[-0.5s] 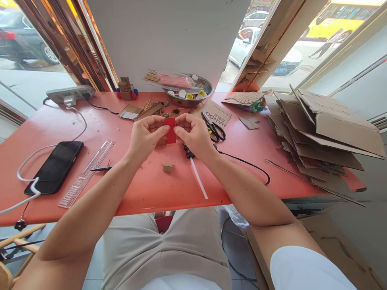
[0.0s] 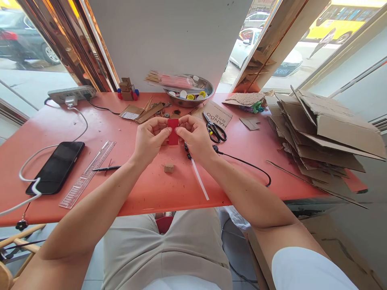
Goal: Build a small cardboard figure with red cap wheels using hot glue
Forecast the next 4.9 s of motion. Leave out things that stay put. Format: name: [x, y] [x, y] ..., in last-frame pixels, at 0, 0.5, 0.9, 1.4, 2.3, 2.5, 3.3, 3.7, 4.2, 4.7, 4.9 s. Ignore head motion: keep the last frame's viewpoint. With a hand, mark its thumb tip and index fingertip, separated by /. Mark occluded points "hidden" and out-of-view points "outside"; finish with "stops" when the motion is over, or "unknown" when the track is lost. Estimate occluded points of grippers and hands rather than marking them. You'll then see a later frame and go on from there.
left hand: [171, 128]/[169, 125] [171, 127]/[167, 125] [180, 128]/[170, 129] [173, 128]/[166, 127] [174, 129]/[162, 127] [178, 131]/[164, 130] [182, 123]/[172, 131] [189, 130]/[174, 133] [183, 129]/[173, 133] [177, 134]/[182, 134] [178, 135]/[179, 135]
right hand: [173, 128]/[177, 127] [173, 127]/[176, 127] [174, 126]/[178, 124] [173, 127]/[174, 124] [173, 127]/[174, 126] [175, 128]/[176, 128] [173, 126]/[172, 126] [165, 125]/[175, 129] [168, 127]/[180, 134] [176, 129]/[181, 135] [176, 133]/[183, 135]

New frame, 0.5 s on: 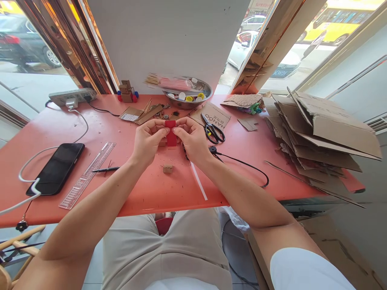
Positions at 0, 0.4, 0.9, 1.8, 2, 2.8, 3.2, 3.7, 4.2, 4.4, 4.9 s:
left hand: [170, 128]/[166, 126] [178, 130]/[168, 130] [172, 129]/[164, 129] [173, 130]/[161, 129] [176, 132]/[163, 131] [180, 124]/[171, 132] [187, 132]/[172, 134] [181, 130]/[171, 135] [175, 135]/[180, 135] [176, 136]/[178, 136] [176, 139]/[178, 139]
right hand: [171, 129]/[174, 128] [173, 127]/[177, 125] [171, 129]/[172, 125] [171, 129]/[173, 127] [174, 130]/[174, 129] [171, 127]/[171, 128] [163, 126]/[173, 130] [166, 129]/[179, 135] [174, 131]/[180, 136] [175, 134]/[181, 136] [174, 136]/[172, 141]

